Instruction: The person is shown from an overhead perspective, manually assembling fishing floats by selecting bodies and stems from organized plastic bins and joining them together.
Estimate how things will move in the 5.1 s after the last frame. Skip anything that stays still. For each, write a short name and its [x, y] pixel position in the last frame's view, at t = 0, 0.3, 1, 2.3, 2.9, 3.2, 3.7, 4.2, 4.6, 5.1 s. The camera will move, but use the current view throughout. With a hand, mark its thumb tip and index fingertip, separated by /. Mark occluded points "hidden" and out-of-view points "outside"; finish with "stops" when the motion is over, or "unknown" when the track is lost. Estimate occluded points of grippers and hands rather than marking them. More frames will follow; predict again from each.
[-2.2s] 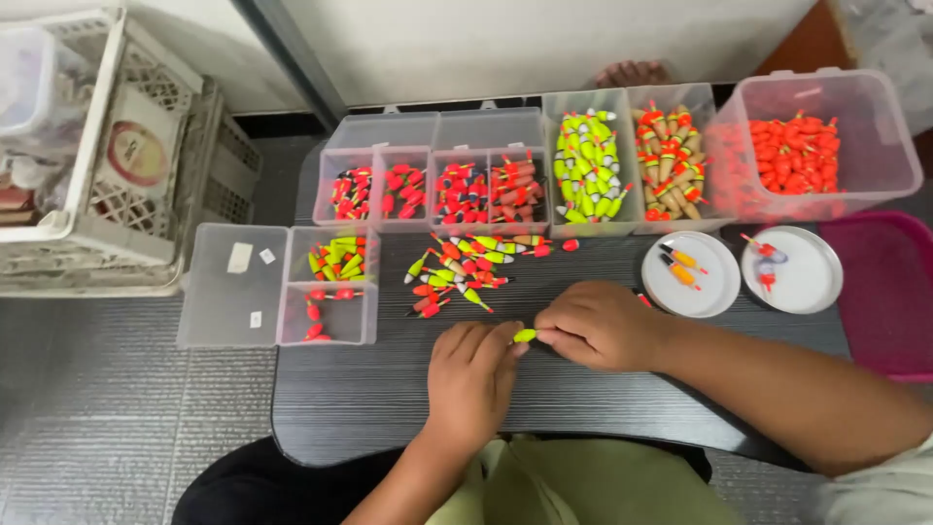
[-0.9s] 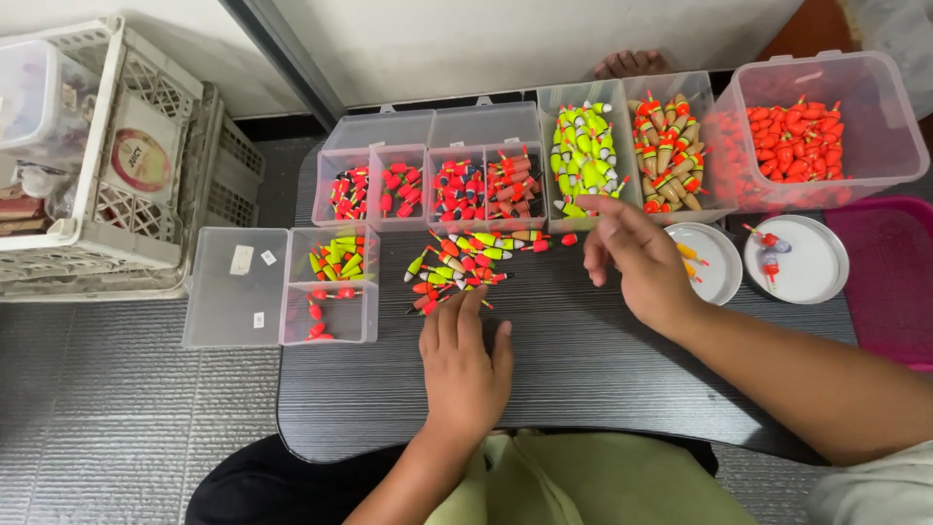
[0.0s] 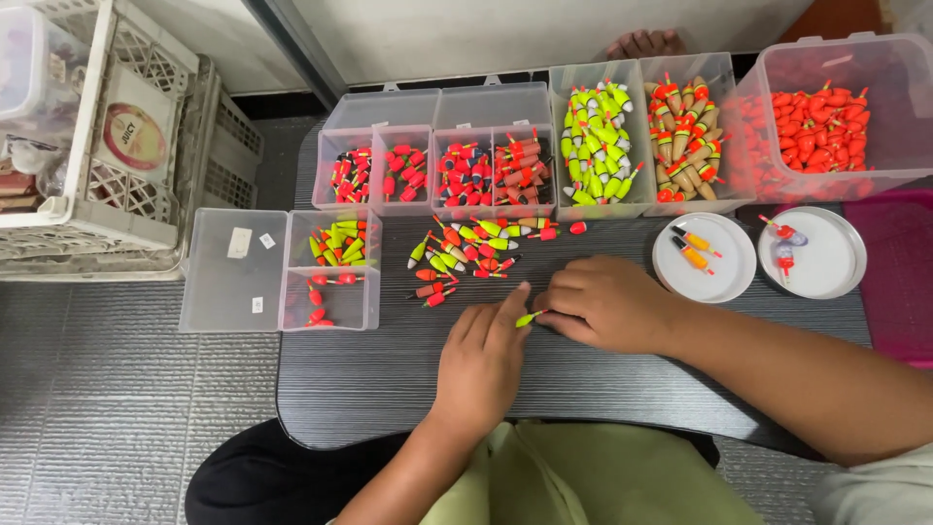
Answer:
red and black fishing float: hidden hidden hidden hidden hidden hidden hidden [558, 258] [536, 319] [538, 317]
left hand: [521, 322]/[524, 288] [534, 324]/[528, 291] [535, 325]/[528, 316] [529, 331]/[527, 321] [534, 331]/[528, 322] [539, 326]/[524, 311] [485, 315]/[458, 281] [485, 322]/[482, 286] [530, 321]/[519, 310] [527, 321]/[521, 314]
right hand: [541, 317]/[544, 309] [541, 323]/[553, 320] [546, 319]/[548, 321] [550, 321]/[548, 317] [549, 330]/[549, 329] [542, 318]/[543, 326] [564, 261]/[555, 254] [560, 265]/[556, 246] [538, 326]/[526, 312] [544, 324]/[536, 308]

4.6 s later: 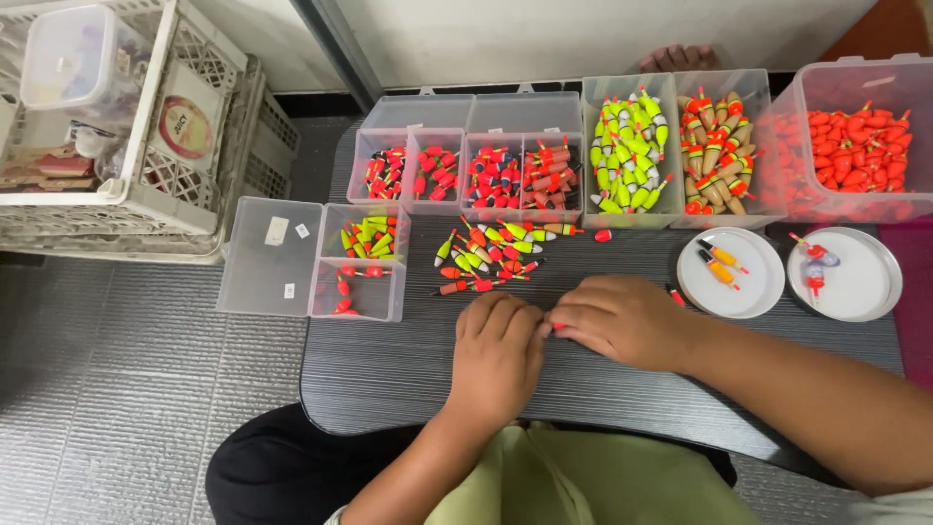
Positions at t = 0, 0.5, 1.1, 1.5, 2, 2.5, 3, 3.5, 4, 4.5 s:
brown and red fishing float: [453, 287] [453, 287] [453, 287] [453, 287] [453, 287] [453, 287] [453, 287] [453, 287] [453, 287] [496, 284]
left hand: [549, 326]/[539, 315] [546, 326]/[541, 319] [544, 328]/[539, 323] [545, 327]/[540, 324] [544, 328]/[540, 323] [542, 327]/[539, 323] [544, 329]/[540, 324] [545, 331]/[541, 326] [423, 204]/[409, 198] [461, 316]/[455, 292]

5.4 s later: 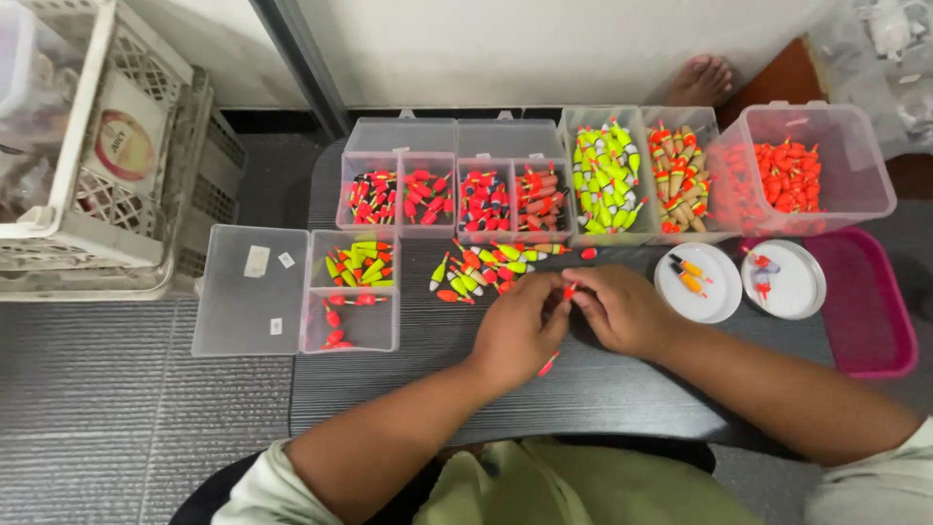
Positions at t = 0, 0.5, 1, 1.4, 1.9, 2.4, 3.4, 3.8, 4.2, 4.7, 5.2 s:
brown and red fishing float: [569, 292] [550, 286] [546, 286] [534, 274] [552, 278] [560, 286] [554, 285] [553, 282] [554, 280] [557, 267] hidden
red fishing float with dark base: [547, 366] [547, 366] [532, 364] [540, 333] [549, 297] [558, 264] stops
left hand: [565, 307]/[565, 287] [547, 299]/[553, 281] [543, 300]/[548, 281] [531, 283]/[536, 268] [554, 287]/[553, 273] [544, 280]/[557, 287] [535, 274]/[553, 281] [547, 284]/[552, 273] [541, 282]/[549, 274] [547, 287]/[533, 257] [580, 447]/[600, 437]
right hand: [575, 297]/[565, 270] [585, 448]/[589, 450] [543, 380]/[546, 346] [550, 305]/[553, 279] [568, 277]/[558, 269] [577, 279]/[567, 287] [568, 283]/[561, 293] [567, 284]/[559, 290] [567, 280]/[560, 288] [579, 272]/[571, 274] [477, 297]/[474, 281]

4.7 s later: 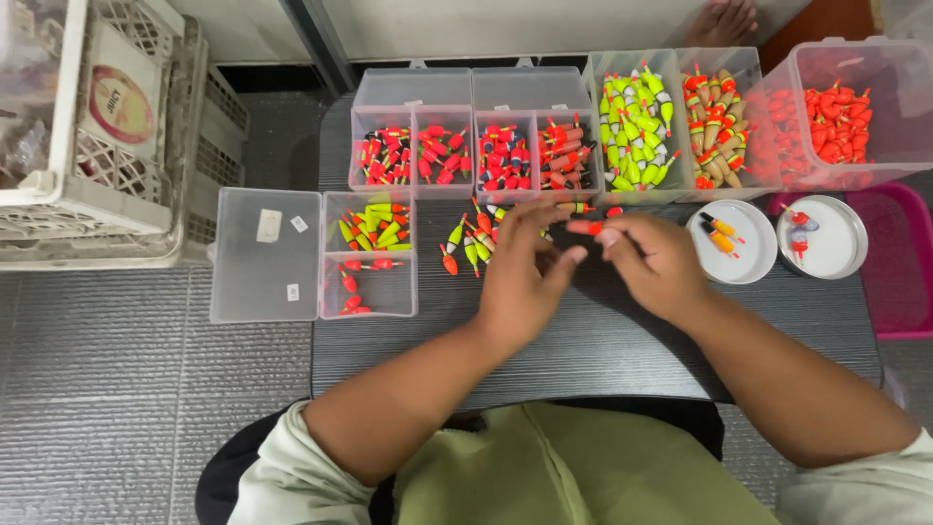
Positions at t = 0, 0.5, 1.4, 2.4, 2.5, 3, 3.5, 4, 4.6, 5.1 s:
yellow and white fishing float: hidden hidden [603, 248] [598, 256] [595, 258] [595, 253] [599, 255] [597, 257] [630, 214] hidden
left hand: [577, 248]/[562, 216] [615, 409]/[634, 400] [587, 258]/[592, 255] [579, 256]/[582, 264] [580, 259]/[581, 266] [577, 254]/[579, 262] [576, 252]/[583, 262] [580, 255]/[583, 264] [579, 247]/[583, 237] [580, 257]/[583, 238]
right hand: [609, 232]/[601, 234] [503, 259]/[499, 243] [609, 250]/[608, 236] [602, 257]/[595, 241] [607, 256]/[597, 248] [605, 255]/[593, 237] [603, 261]/[598, 240] [606, 259]/[599, 252] [653, 209]/[632, 245] [625, 227]/[617, 201]

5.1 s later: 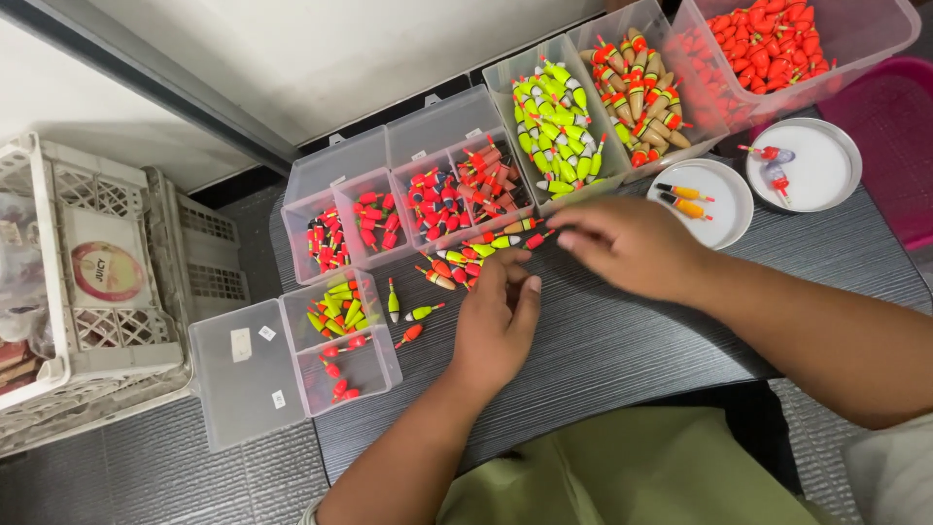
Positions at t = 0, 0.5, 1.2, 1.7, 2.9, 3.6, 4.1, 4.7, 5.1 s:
red fishing float with dark base: [535, 241] [536, 273] [540, 280] [541, 275] [534, 266] stops
left hand: [530, 281]/[526, 262] [534, 277]/[538, 271] [543, 281]/[546, 278] [534, 284]/[541, 266] [515, 267]/[530, 264] [523, 270]/[535, 277] [523, 269]/[538, 279] [523, 269]/[536, 277] [511, 266]/[529, 275]
right hand: [564, 236]/[548, 213] [549, 276]/[537, 259] [605, 155]/[634, 108] [603, 129]/[613, 120] [543, 252]/[549, 268] stops

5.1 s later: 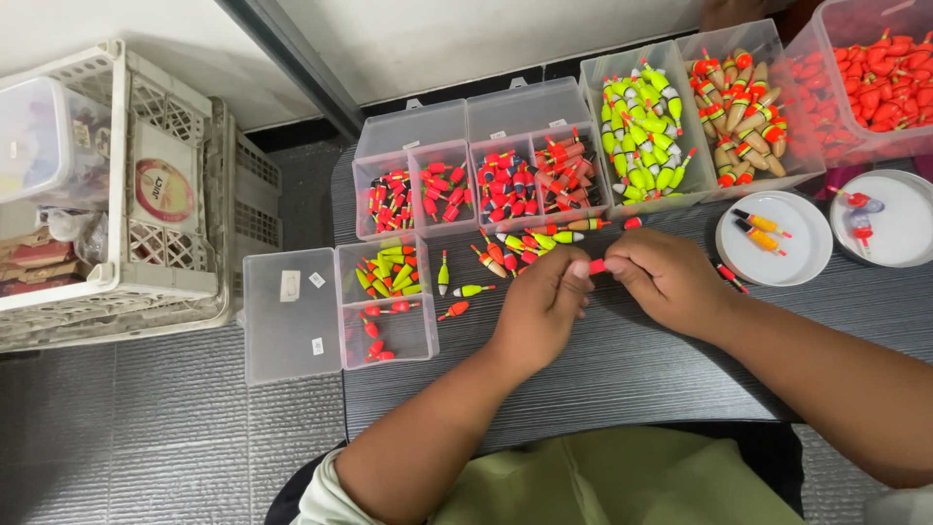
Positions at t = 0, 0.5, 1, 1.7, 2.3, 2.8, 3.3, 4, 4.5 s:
yellow and white fishing float: [469, 290] [469, 290] [469, 290] [469, 290] [535, 295] [595, 299] [595, 283] [593, 279] [596, 271]
left hand: [580, 261]/[592, 273] [588, 266]/[595, 272] [596, 270]/[592, 268] [439, 226]/[421, 207] [485, 286]/[484, 277] [601, 318]/[586, 298] [589, 292]/[594, 291] [587, 279]/[591, 293] [581, 273]/[588, 289]
right hand: [612, 257]/[611, 272] [613, 255]/[609, 269] [613, 256]/[612, 272] [619, 263]/[616, 279] [613, 263]/[612, 278] [605, 289]/[606, 301] [610, 266]/[617, 294] [603, 265]/[612, 298] [611, 262]/[609, 289]

